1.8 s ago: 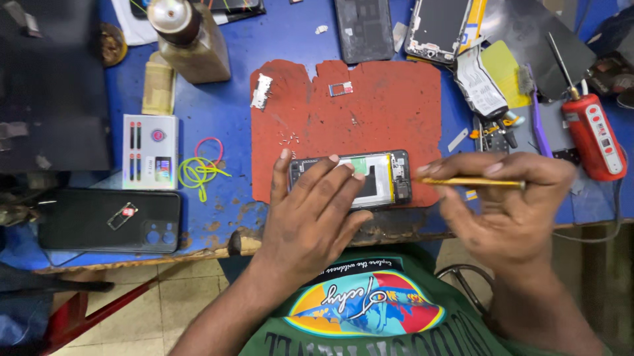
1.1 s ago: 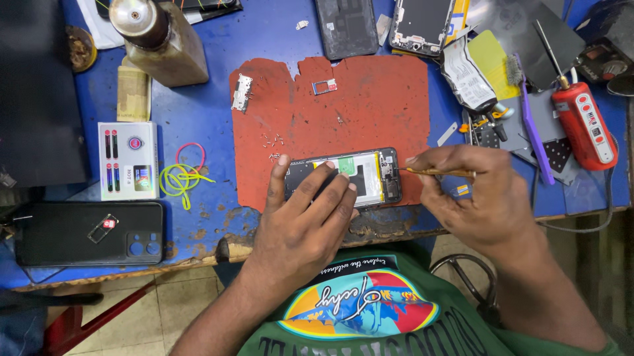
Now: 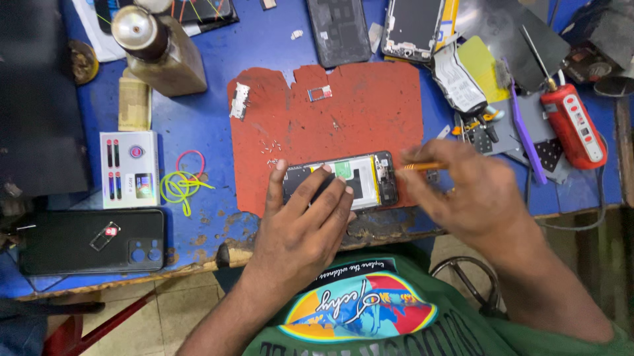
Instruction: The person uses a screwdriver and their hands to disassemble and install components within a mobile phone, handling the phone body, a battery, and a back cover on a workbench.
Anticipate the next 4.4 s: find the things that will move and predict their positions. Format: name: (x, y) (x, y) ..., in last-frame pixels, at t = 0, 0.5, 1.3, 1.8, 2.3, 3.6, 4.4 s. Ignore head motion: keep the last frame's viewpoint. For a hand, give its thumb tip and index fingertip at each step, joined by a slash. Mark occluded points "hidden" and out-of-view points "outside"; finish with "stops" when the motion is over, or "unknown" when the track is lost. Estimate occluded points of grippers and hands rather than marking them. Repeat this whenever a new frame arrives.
gold precision screwdriver: (428, 166) (438, 139) (412, 138) (397, 183) (398, 185) (412, 209) (412, 205)
left hand: (349, 217)/(348, 190) (347, 217)/(345, 193) (326, 198)/(324, 187) (331, 201)/(328, 197) (334, 203)/(329, 199) (350, 221)/(348, 193) (349, 221)/(349, 191)
right hand: (402, 171)/(425, 150) (419, 145)/(454, 122) (390, 147)/(430, 127) (383, 195)/(419, 174) (383, 196)/(418, 169) (419, 225)/(440, 211) (406, 215)/(430, 198)

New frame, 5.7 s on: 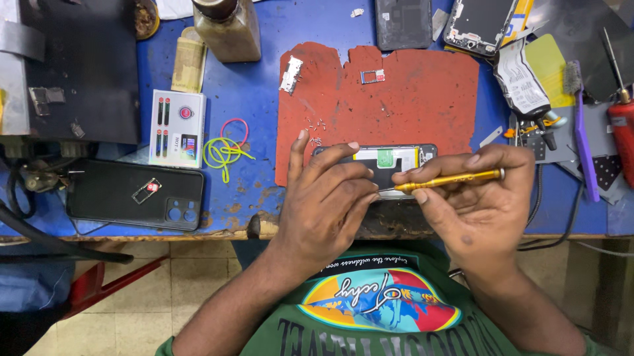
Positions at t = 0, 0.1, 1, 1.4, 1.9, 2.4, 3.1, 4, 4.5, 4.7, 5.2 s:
gold precision screwdriver: (444, 181) (444, 186) (486, 201) (472, 206) (452, 211) (448, 202) (447, 110) (446, 175) (437, 195) (467, 181) (494, 166)
left hand: (372, 196)/(371, 192) (371, 195)/(371, 192) (378, 207)/(388, 181) (374, 207)/(387, 182) (375, 208)/(388, 182) (374, 211)/(386, 184) (386, 208)/(387, 184) (375, 194)/(368, 187) (373, 192)/(370, 186) (389, 205)/(381, 164) (385, 206)/(382, 178)
right hand: (424, 191)/(471, 170) (422, 194)/(470, 172) (461, 200)/(500, 192) (450, 208)/(487, 194) (450, 222)/(472, 213) (437, 207)/(467, 202) (427, 118)/(462, 97) (427, 185)/(475, 165) (416, 200)/(449, 187) (441, 191)/(496, 167) (468, 163)/(518, 150)

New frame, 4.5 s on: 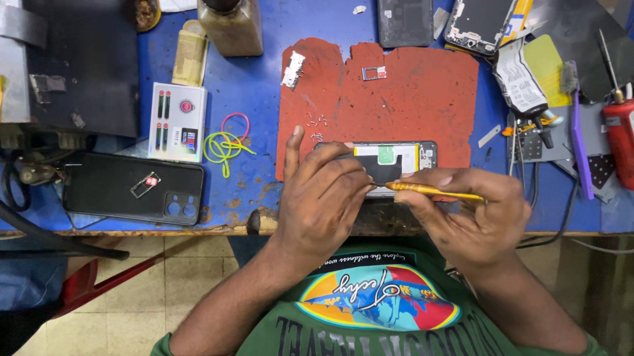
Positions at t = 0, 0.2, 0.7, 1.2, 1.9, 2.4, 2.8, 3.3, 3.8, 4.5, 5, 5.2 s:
gold precision screwdriver: (431, 190) (461, 175) (487, 160) (450, 153) (469, 156) (447, 92) (442, 94) (405, 156) (380, 170) (403, 169) (383, 174) (373, 172)
left hand: (368, 186)/(365, 180) (383, 199)/(376, 158) (379, 200)/(377, 173) (379, 200)/(377, 172) (378, 202)/(377, 173) (355, 184)/(363, 172) (273, 170)/(277, 158) (324, 184)/(316, 165) (320, 180)/(315, 177) (324, 216)/(306, 138) (333, 206)/(317, 131) (334, 205)/(316, 129)
right hand: (410, 195)/(443, 181) (435, 185)/(489, 161) (461, 159)/(510, 145) (443, 161)/(469, 146) (438, 157)/(471, 139) (427, 101)/(462, 85) (422, 103)/(458, 86) (392, 165)/(438, 140) (370, 178)/(410, 160) (389, 176)/(436, 152) (374, 180)/(398, 161) (366, 181)/(390, 159)

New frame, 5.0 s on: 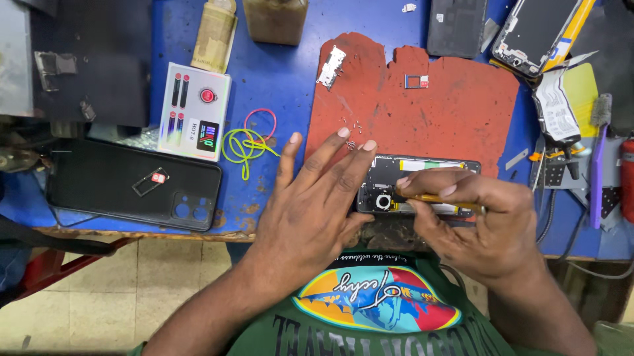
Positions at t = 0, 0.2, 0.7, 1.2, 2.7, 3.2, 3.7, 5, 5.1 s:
gold precision screwdriver: (436, 199) (426, 197) (399, 193) (399, 192) (506, 154) stops
red electric glue remover tool: (628, 178) (628, 178) (628, 178) (628, 178) (625, 152) outside outside (623, 237) (622, 231)
left hand: (367, 222)/(367, 144) (368, 220)/(367, 142) (367, 222)/(367, 142) (367, 224)/(374, 146) outside outside (626, 192)/outside outside outside
right hand: (415, 200)/(453, 187) (407, 200)/(445, 184) (398, 203)/(418, 191) (389, 203)/(418, 184) outside outside outside outside outside

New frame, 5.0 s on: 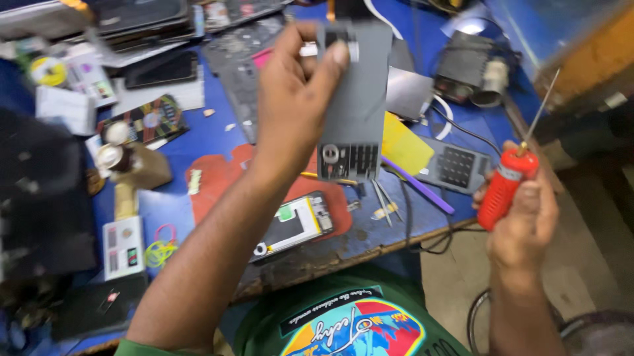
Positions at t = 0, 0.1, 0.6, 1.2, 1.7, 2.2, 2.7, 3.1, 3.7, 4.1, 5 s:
red electric glue remover tool: (505, 188) (491, 186) (372, 203) (312, 222) (307, 222) (314, 224) (314, 216) (316, 211) (311, 222) (302, 235) (274, 263)
gray phone back cover: (353, 101) (328, 138) (265, 233) (226, 284) (222, 284) (223, 275) (232, 253) (234, 252) (235, 244) (237, 237) (217, 209)
left hand: (341, 49)/(339, 42) (320, 82)/(320, 79) (266, 193)/(273, 183) (245, 247)/(253, 239) (238, 248)/(248, 239) (234, 238)/(245, 229) (231, 213)/(242, 206) (231, 213)/(243, 204) (227, 206)/(236, 196) (223, 200)/(232, 194) (172, 189)/(185, 169)
right hand: (536, 190)/(512, 155) (506, 185)/(488, 156) (377, 209)/(371, 165) (342, 213)/(318, 192) (340, 216)/(315, 193) (345, 219)/(322, 197) (343, 207)/(323, 187) (343, 209)/(328, 185) (339, 215)/(323, 192) (332, 227)/(316, 205) (304, 274)/(292, 242)

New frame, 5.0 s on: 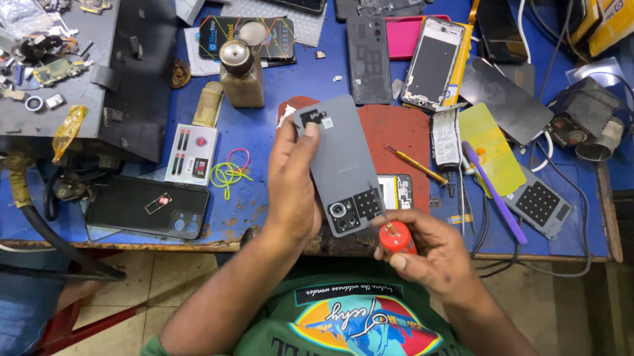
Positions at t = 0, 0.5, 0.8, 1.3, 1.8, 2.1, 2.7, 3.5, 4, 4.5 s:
red electric glue remover tool: (397, 239) (403, 228) (419, 235) (391, 252) (415, 238) (417, 236) (402, 231) (386, 238) (373, 247) (518, 179)
gray phone back cover: (341, 164) (321, 154) (341, 162) (336, 154) (319, 161) (292, 152) (295, 159) (286, 156) (285, 154) (295, 142)
left hand: (310, 125)/(323, 111) (262, 142)/(322, 105) (337, 204)/(316, 109) (367, 186)/(315, 134) (318, 199)/(289, 118) (237, 142)/(293, 102) (242, 138)/(305, 111) (231, 142)/(286, 105) (231, 145)/(285, 106) (305, 149)/(310, 120)
right hand: (396, 260)/(382, 224) (392, 240)/(394, 206) (400, 245)/(408, 208) (375, 266)/(380, 226) (399, 248)/(407, 211) (402, 245)/(407, 209) (398, 242)/(398, 207) (384, 248)/(385, 216) (369, 259)/(368, 222) (500, 178)/(524, 157)

